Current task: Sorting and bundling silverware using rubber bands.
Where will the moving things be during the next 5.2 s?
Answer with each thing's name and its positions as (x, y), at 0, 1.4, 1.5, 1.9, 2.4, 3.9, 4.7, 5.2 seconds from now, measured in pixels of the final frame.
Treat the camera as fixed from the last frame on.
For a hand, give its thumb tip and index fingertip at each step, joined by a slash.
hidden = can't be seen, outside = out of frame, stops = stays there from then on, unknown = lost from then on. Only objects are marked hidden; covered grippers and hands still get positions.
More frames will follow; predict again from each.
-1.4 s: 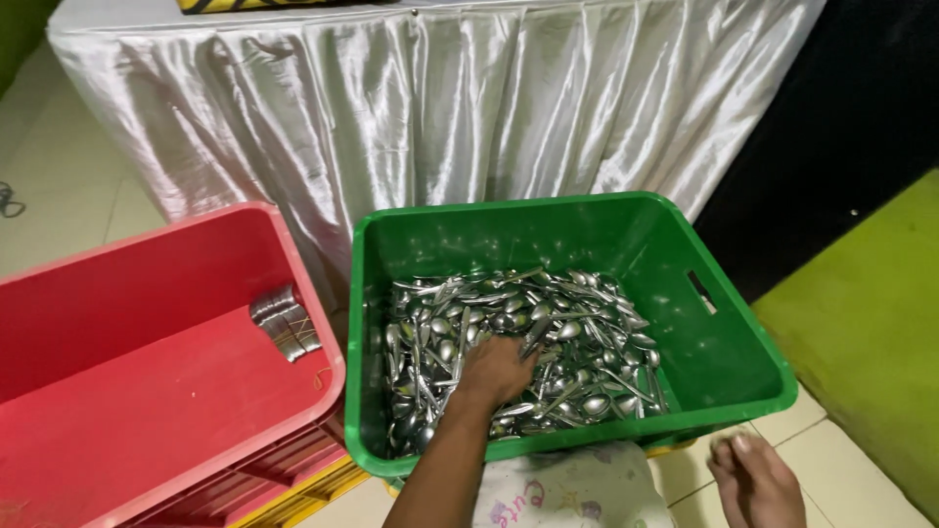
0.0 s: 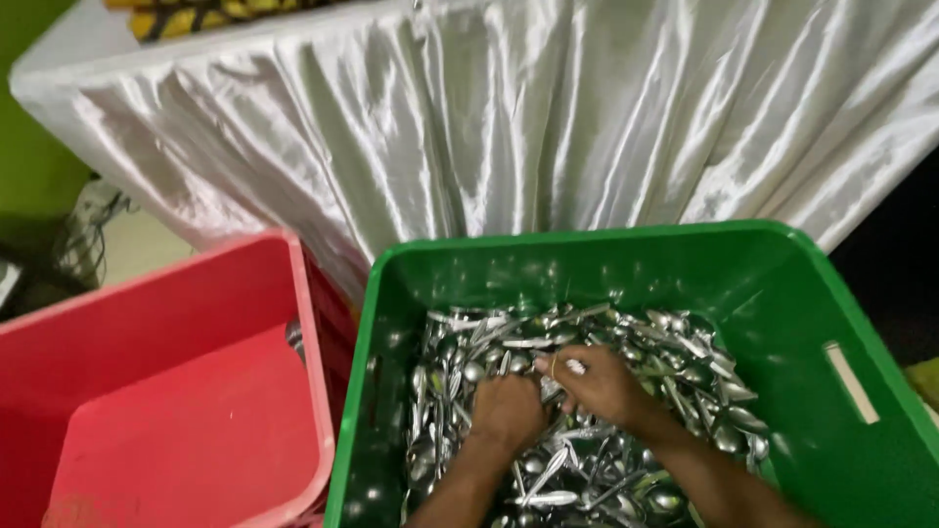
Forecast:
bundle of metal spoons: (549, 384) (585, 383) (586, 374) (583, 351) (586, 356) (549, 348) (518, 339) (529, 337)
yellow rubber band: (553, 365) (617, 347) (626, 343) (635, 332) (634, 330) hidden hidden hidden
left hand: (534, 409)/(521, 416) (567, 437)/(552, 384) (564, 422)/(551, 379) (571, 392)/(559, 334) (542, 333)/(549, 354) (563, 369)/(571, 361) (534, 335)/(530, 347) (545, 340)/(541, 351)
right hand: (547, 378)/(546, 377) (614, 353)/(612, 365) (615, 344)/(615, 360) (621, 324)/(621, 343) (619, 329)/(623, 334) (630, 323)/(625, 365) (578, 443)/(588, 456) (565, 371)/(551, 346)

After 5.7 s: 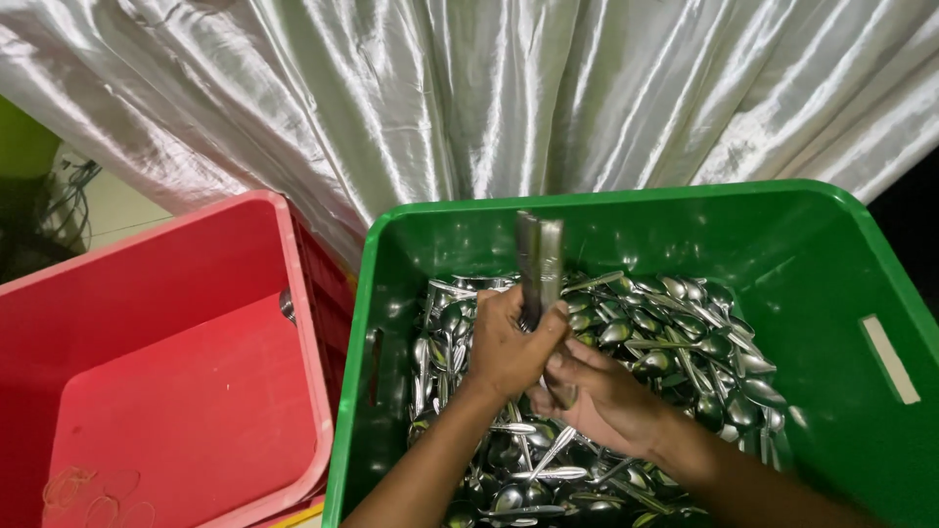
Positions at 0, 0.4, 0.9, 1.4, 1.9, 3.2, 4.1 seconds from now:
bundle of metal spoons: (543, 301) (535, 298) (575, 367) (577, 301) (560, 306) (560, 295) (574, 308)
left hand: (561, 313)/(553, 327) (556, 309)/(559, 323) (580, 387)/(548, 385) (594, 323)/(584, 342) (571, 308)/(560, 286) (565, 300)/(571, 298) (595, 314)/(596, 321)
right hand: (550, 361)/(523, 344) (554, 353)/(536, 317) (584, 393)/(577, 360) (597, 294)/(576, 258) (590, 269)/(565, 291) (590, 269)/(576, 265) (595, 265)/(575, 268)

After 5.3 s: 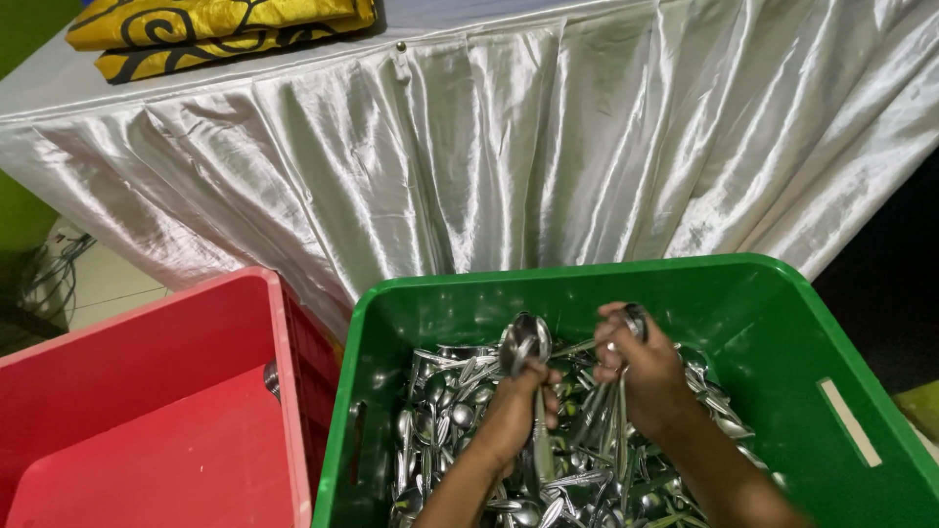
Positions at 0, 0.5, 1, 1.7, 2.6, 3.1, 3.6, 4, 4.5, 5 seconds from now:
bundle of metal spoons: (531, 374) (559, 375) (530, 366) (564, 367) (562, 371) (565, 367) (583, 371) (615, 367) (599, 367) (620, 361)
left hand: (538, 364)/(563, 385) (573, 393)/(577, 401) (544, 361)/(553, 386) (538, 368)/(563, 396) (561, 381)/(557, 370) (544, 362)/(560, 368) (566, 374)/(576, 380) (557, 365)/(568, 379) (562, 373)/(574, 386) (568, 377)/(567, 378)
right hand: (608, 328)/(602, 316) (558, 366)/(559, 357) (671, 309)/(668, 294) (634, 326)/(628, 313) (559, 367)/(562, 355) (644, 322)/(636, 307) (585, 346)/(591, 335) (652, 320)/(638, 310) (618, 333)/(614, 324) (637, 311)/(638, 301)

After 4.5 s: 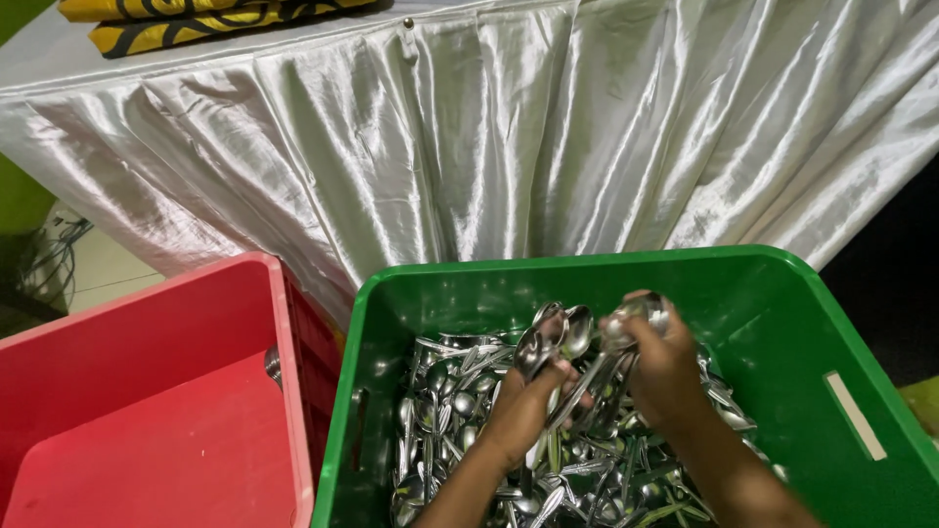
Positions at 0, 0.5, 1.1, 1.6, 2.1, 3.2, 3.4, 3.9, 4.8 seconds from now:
bundle of metal spoons: (602, 359) (622, 354) (611, 359) (602, 367) (622, 367) (623, 359) (604, 362) (655, 330) (703, 350)
left hand: (564, 364)/(576, 378) (570, 368)/(568, 370) (553, 358)/(565, 363) (588, 373)/(575, 347) (566, 361)/(557, 334) (573, 373)/(578, 408) (584, 379)/(585, 413) (590, 388)/(589, 417) (551, 355)/(574, 360)
right hand: (621, 325)/(617, 317) (641, 304)/(642, 294) (626, 319)/(621, 310) (597, 335)/(594, 332) (625, 317)/(618, 309) (606, 337)/(620, 315) (587, 349)/(603, 324) (686, 294)/(696, 272) (714, 307)/(722, 286)

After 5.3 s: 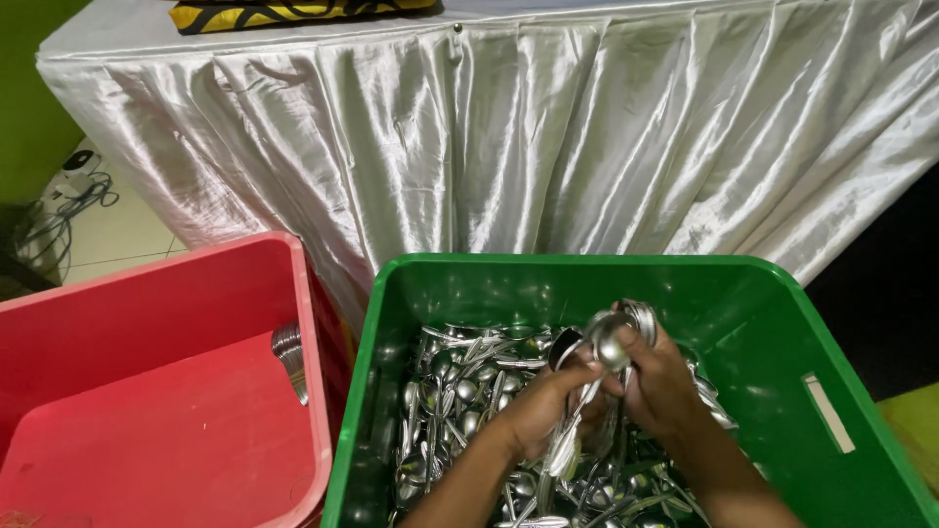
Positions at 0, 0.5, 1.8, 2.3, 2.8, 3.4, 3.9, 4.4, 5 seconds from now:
bundle of metal spoons: (613, 367) (624, 373) (625, 421) (628, 416) (624, 407) (622, 418) (621, 419) (623, 419) (608, 418)
left hand: (595, 366)/(610, 394) (599, 371)/(614, 401) (585, 425)/(586, 427) (586, 407)/(574, 422) (593, 407)/(581, 417) (637, 464)/(596, 462) (621, 449)/(586, 442) (629, 457)/(580, 458) (596, 454)/(584, 434)
right hand: (619, 330)/(613, 326) (655, 319)/(654, 307) (592, 391)/(613, 351) (620, 368)/(635, 333) (612, 372)/(625, 337) (615, 351)/(621, 352) (613, 354)/(621, 352) (614, 362)/(627, 345) (611, 356)/(622, 352)

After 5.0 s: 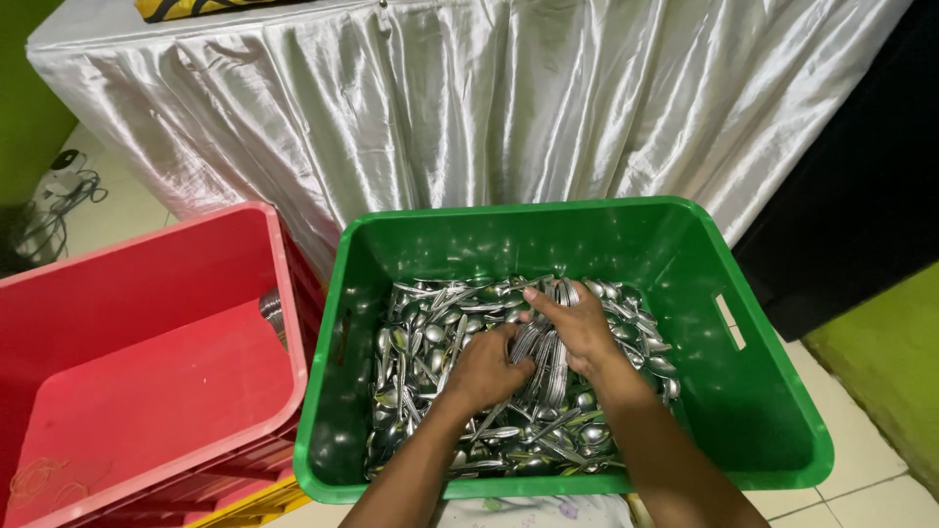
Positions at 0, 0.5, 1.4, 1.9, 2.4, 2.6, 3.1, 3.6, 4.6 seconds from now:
bundle of metal spoons: (546, 345) (554, 341) (550, 346) (547, 346) (552, 342) (545, 337) (552, 328) (460, 356) (492, 343)
left hand: (529, 368)/(522, 356) (543, 356)/(530, 362) (537, 364)/(521, 367) (541, 357)/(512, 372) (541, 358)/(537, 378) (564, 361)/(564, 372) (566, 354)/(554, 378) (470, 379)/(460, 399) (519, 296)/(507, 336)
right hand: (549, 293)/(563, 293) (551, 277)/(558, 284) (536, 286)/(548, 287) (535, 283)/(543, 285) (546, 277)/(548, 284) (542, 279)/(544, 285) (550, 282)/(554, 253) (487, 353)/(454, 315) (494, 356)/(484, 384)

